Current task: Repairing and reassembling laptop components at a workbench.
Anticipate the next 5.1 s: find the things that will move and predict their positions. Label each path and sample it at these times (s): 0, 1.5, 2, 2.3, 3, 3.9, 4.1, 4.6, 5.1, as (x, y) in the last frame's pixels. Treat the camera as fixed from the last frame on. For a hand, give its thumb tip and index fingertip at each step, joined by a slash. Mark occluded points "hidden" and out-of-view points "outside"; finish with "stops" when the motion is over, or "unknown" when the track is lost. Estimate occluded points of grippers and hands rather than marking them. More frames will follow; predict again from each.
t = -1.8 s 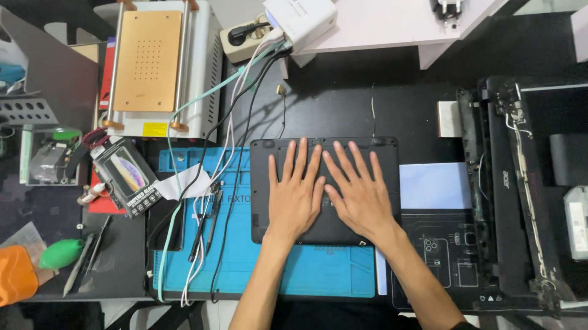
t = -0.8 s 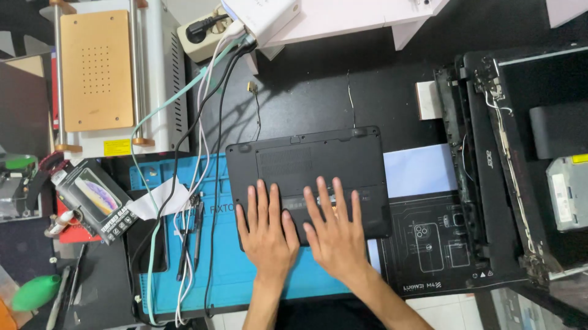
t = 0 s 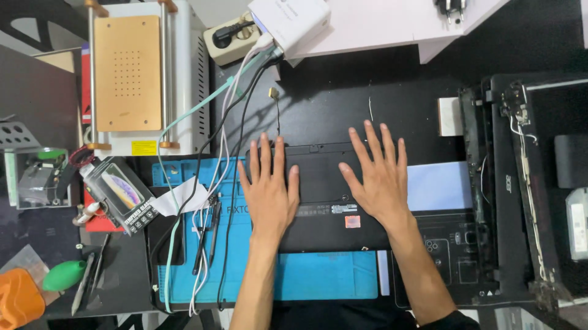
black-handled screwdriver with magnet and screws on its shaft: (203, 235) (203, 235) (203, 235) (204, 229) (208, 231) (315, 208) (323, 206) hidden hidden
left hand: (295, 169)/(280, 138) (256, 170)/(257, 149) (235, 195)/(231, 184) (201, 242)/(191, 241) (199, 250)/(196, 246) (299, 224)/(304, 206) (300, 226)/(313, 203) (360, 224)/(355, 218) (360, 212)/(372, 190)
right hand: (341, 166)/(351, 131) (381, 150)/(377, 139) (378, 151)/(376, 139) (373, 152)/(374, 139) (351, 169)/(350, 154) (346, 232)/(338, 160) (346, 231)/(341, 159) (363, 213)/(348, 168) (360, 214)/(356, 179)

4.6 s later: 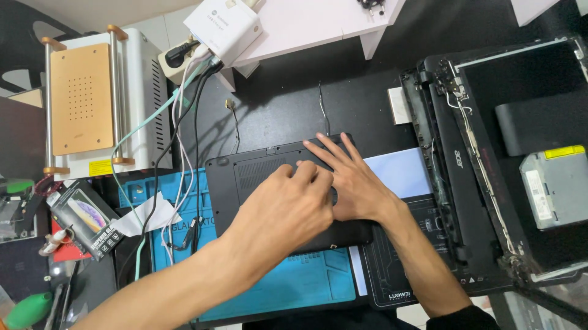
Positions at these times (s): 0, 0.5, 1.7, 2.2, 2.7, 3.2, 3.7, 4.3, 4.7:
black-handled screwdriver with magnet and screws on its shaft: hidden hidden hidden hidden (302, 194) (295, 193) (288, 192) (279, 185) (278, 181)
left hand: (303, 212)/(297, 206) (303, 200)/(313, 178) (289, 198)/(296, 180) (281, 202)/(289, 185) (272, 204)/(279, 190) (277, 207)/(284, 193) (260, 203)/(266, 192) (268, 192)/(256, 184) (266, 187)/(250, 184)
right hand: (326, 209)/(305, 165) (320, 210)/(313, 175) (326, 204)/(312, 180) (326, 196)/(314, 161) (335, 171)/(328, 155) (337, 165)/(334, 160) (330, 163)/(329, 158) (323, 177)/(320, 171) (315, 186)/(312, 178)

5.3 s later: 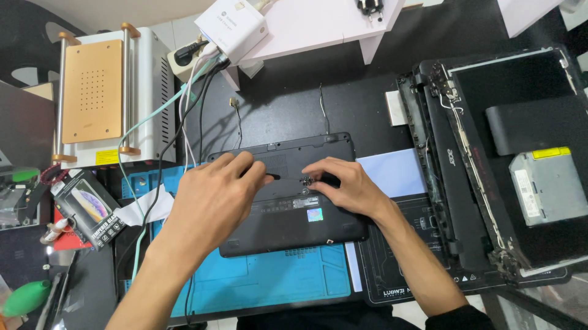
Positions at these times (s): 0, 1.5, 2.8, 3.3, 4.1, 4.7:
black-handled screwdriver with magnet and screws on its shaft: (277, 177) hidden (297, 188) (295, 189) (299, 190) (288, 190)
left hand: (266, 182)/(249, 182) (280, 206)/(287, 191) (267, 207)/(277, 191) (264, 206)/(273, 192) (269, 206)/(283, 188) (261, 204)/(268, 186)
right hand: (311, 189)/(304, 171) (317, 189)/(312, 181) stops

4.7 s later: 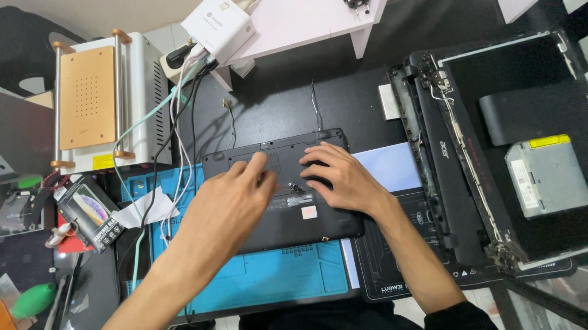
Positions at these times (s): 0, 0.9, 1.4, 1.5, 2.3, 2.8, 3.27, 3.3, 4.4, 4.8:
black-handled screwdriver with magnet and screws on its shaft: (278, 188) (256, 185) (234, 189) (234, 192) (177, 219) (189, 205) (203, 198) (204, 197) (213, 196) (215, 194)
left hand: (251, 203)/(257, 185) (240, 196)/(227, 191) (217, 202)/(213, 198) (218, 204)/(214, 200) (157, 234)/(152, 224) (163, 229)/(172, 206) (182, 221)/(184, 206) (181, 219)/(184, 205) (184, 219)/(193, 200) (187, 220)/(197, 196)
right hand: (311, 185)/(305, 176) (303, 190)/(299, 183) (295, 193)/(287, 156) (295, 192)/(288, 161) (284, 204)/(271, 183) (270, 189)/(267, 183) stops

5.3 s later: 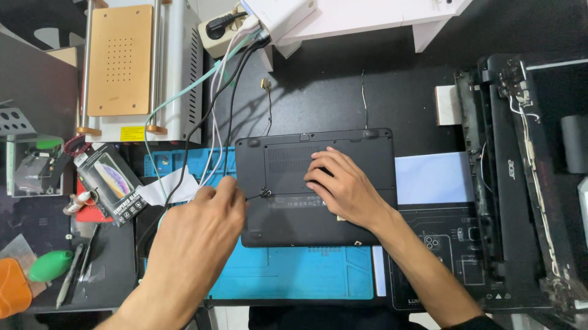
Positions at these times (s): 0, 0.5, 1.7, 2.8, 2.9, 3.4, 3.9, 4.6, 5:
black-handled screwdriver with magnet and screws on its shaft: (247, 198) (256, 196) (255, 193) (243, 193) (244, 192) (239, 193) (248, 191) (244, 196) (185, 238)
left hand: (221, 222)/(229, 199) (224, 220)/(233, 198) (222, 214)/(228, 197) (215, 218)/(229, 190) (216, 214)/(224, 192) (214, 218)/(221, 192) (229, 203)/(211, 197) (226, 204)/(221, 200) (169, 251)/(161, 247)
right hand: (311, 185)/(310, 179) (312, 186)/(311, 179) (306, 198)/(300, 174) (288, 224)/(277, 196) (288, 224)/(277, 195) (287, 222)/(276, 195) (310, 191)/(305, 184) (304, 199)/(293, 173) (283, 242)/(267, 208)

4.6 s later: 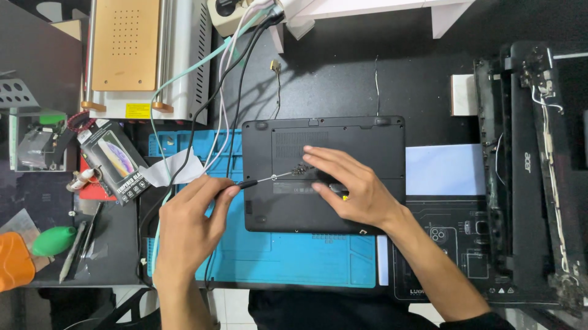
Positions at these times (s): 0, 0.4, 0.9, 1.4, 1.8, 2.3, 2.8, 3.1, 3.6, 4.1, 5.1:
black-handled screwdriver with magnet and screws on its shaft: (255, 182) (193, 223) (178, 228) (182, 215) (205, 202) (206, 194) (205, 180) (203, 182) (240, 180) (274, 170) (289, 187)
left hand: (237, 190)/(231, 185) (176, 235)/(168, 231) (158, 246)/(152, 242) (160, 233)/(153, 228) (187, 217)/(185, 216) (188, 209)/(185, 209) (189, 195)/(185, 194) (187, 195)/(182, 195) (223, 193)/(221, 194) (264, 179)/(263, 176) (277, 193)/(275, 187)
right hand: (315, 188)/(306, 160) (291, 230)/(276, 195) (272, 240)/(254, 198) (278, 228)/(253, 206) (266, 227)/(249, 197) (255, 209)/(253, 167) (261, 217)/(258, 178) (264, 218)/(260, 179) (288, 227)/(273, 205) (368, 204)/(386, 168) (361, 214)/(361, 191)

